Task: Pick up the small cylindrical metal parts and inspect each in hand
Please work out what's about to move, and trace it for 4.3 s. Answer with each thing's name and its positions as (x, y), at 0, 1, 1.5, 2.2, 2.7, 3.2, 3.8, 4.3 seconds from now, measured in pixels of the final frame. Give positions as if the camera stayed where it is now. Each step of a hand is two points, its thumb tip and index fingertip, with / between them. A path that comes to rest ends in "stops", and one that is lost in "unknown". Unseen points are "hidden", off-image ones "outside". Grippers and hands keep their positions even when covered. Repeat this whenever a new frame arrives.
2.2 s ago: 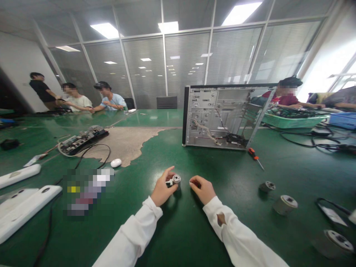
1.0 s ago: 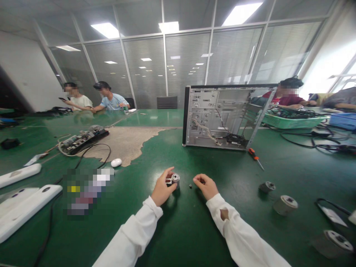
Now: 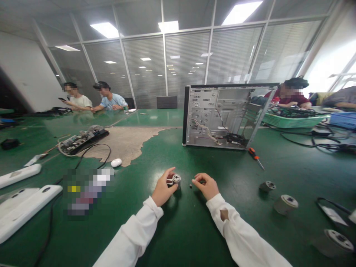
grey metal cylinder: (176, 182) (190, 193) (282, 224) (306, 232) stops
right hand: (194, 180)/(196, 183) (191, 198)/(184, 185) (279, 229)/(280, 212) (191, 191)/(184, 186) (286, 214)/(283, 205) (324, 231)/(322, 224) (323, 231)/(320, 225) (312, 227)/(311, 222)

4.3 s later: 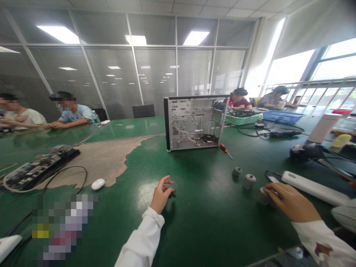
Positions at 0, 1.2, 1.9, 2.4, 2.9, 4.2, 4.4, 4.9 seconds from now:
grey metal cylinder: (249, 182) (182, 188) (174, 187) (174, 187) (173, 186) (171, 186) stops
left hand: (171, 189)/(170, 178) (171, 191)/(171, 178) (176, 192)/(176, 182) (175, 189)/(177, 183) (176, 189)/(175, 181) (172, 191)/(170, 176) (172, 189)/(173, 182) (165, 181)/(163, 180)
right hand: (267, 192)/(266, 189) (183, 191)/(180, 187) (187, 177)/(187, 174) (186, 178)/(185, 176) (187, 192)/(178, 178) (188, 186)/(183, 176) stops

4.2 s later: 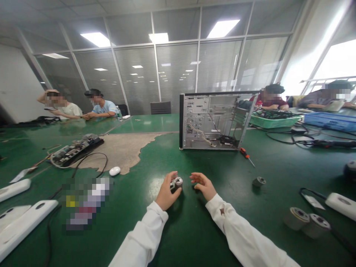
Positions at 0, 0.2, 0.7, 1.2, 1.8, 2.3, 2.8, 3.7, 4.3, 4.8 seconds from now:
grey metal cylinder: (178, 184) (178, 183) (178, 181) (171, 178) (168, 177) (174, 183) (181, 191) (180, 183) (183, 187) (185, 187)
left hand: (179, 188)/(178, 174) (180, 187)/(181, 180) (173, 178)/(171, 176) (167, 175)/(170, 176) (166, 177)/(172, 178) (171, 177)/(174, 174) (178, 186)/(178, 178) (181, 190)/(183, 184) (186, 192)/(186, 184) (187, 194)/(183, 177)
right hand: (197, 187)/(193, 175) (197, 187)/(193, 175) (197, 187)/(193, 175) (196, 187)/(192, 176) (195, 187)/(192, 177) (195, 187)/(192, 177) (195, 187)/(192, 177) (195, 187)/(191, 178) (195, 187)/(191, 178) (190, 187)/(187, 182)

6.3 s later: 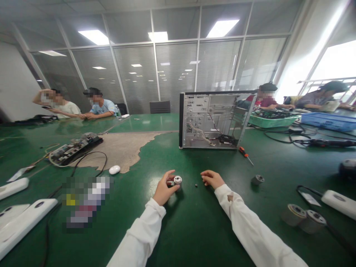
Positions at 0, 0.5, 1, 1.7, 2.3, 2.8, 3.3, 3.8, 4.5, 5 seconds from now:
grey metal cylinder: (177, 183) (177, 183) (183, 186) (215, 184) hidden hidden hidden (278, 202) stops
right hand: (203, 177)/(201, 176) (201, 179)/(200, 177) (193, 188)/(188, 177) (214, 186)/(212, 183) (263, 188)/(259, 186) unknown

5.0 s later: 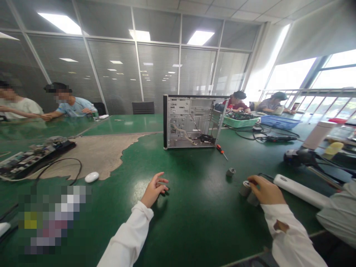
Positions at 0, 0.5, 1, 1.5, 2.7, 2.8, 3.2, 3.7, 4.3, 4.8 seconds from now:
grey metal cylinder: hidden hidden (268, 202) (274, 208) (166, 185) (166, 186) (168, 185) (167, 183) (162, 179) (164, 182)
left hand: (165, 186)/(164, 174) (165, 186)/(163, 174) (165, 186)/(164, 174) (165, 187)/(164, 175) (162, 183)/(162, 173) (164, 185)/(164, 172) (169, 190)/(171, 182) (165, 184)/(161, 177) (158, 177)/(156, 177) (160, 179)/(162, 180)
right hand: (251, 184)/(248, 181) (258, 189)/(253, 181) (265, 201)/(261, 193) (270, 205)/(266, 194) (168, 190)/(168, 173) (174, 183)/(173, 172) (176, 179)/(175, 173) (173, 182)/(173, 177) (170, 192)/(168, 183) (169, 190)/(168, 178)

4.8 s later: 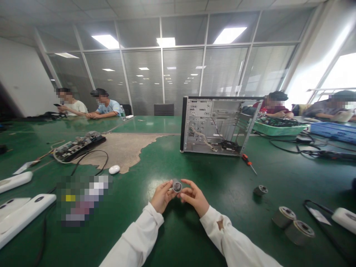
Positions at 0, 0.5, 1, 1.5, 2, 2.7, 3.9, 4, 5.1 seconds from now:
grey metal cylinder: (177, 186) (180, 186) (179, 184) (176, 181) (170, 178) (169, 178) (178, 187) stops
left hand: (173, 181)/(175, 183) (177, 187)/(178, 183) (176, 185)/(179, 184) (170, 179)/(179, 184) (164, 177)/(176, 181) (167, 178)/(169, 178) (181, 196)/(178, 180) (180, 198)/(180, 181) (179, 193)/(180, 183)
right hand: (182, 196)/(182, 182) (183, 192)/(182, 181) (186, 187)/(182, 182) (188, 185)/(183, 182) (188, 185)/(182, 183) (188, 185)/(182, 184) (185, 189)/(183, 185) (185, 189)/(182, 186) (190, 185)/(188, 182)

